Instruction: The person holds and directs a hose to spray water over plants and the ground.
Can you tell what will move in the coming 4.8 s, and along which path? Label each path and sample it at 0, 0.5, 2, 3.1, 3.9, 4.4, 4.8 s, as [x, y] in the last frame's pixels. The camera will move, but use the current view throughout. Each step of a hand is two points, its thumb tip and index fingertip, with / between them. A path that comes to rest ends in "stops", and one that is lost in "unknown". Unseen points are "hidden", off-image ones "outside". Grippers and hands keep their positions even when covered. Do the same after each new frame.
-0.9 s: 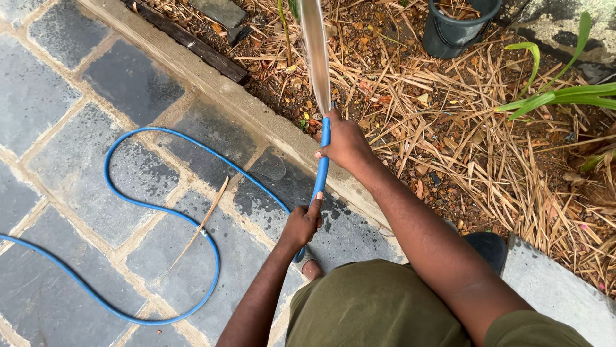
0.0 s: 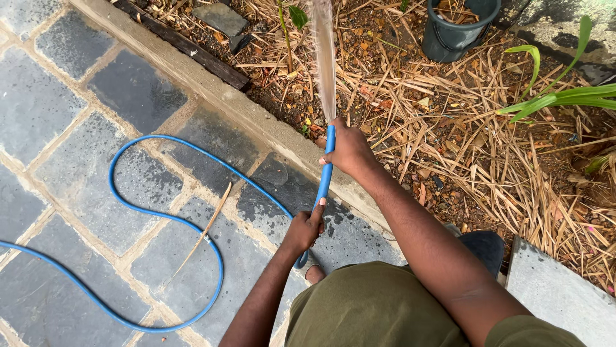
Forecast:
blue garden hose: [325, 179] [322, 173] [332, 142] [371, 121] [386, 153] [470, 228] [499, 239]
left hand: [322, 199]/[318, 233] [320, 193]/[317, 227] [329, 169]/[325, 205] [358, 177]/[350, 198] [355, 191]/[331, 208] [426, 226]/[393, 219] [447, 227]/[415, 213]
right hand: [322, 161]/[334, 126] [317, 149]/[327, 114] [328, 121]/[341, 74] [371, 13]/outside [424, 82]/[434, 79] [556, 227]/[566, 234] outside

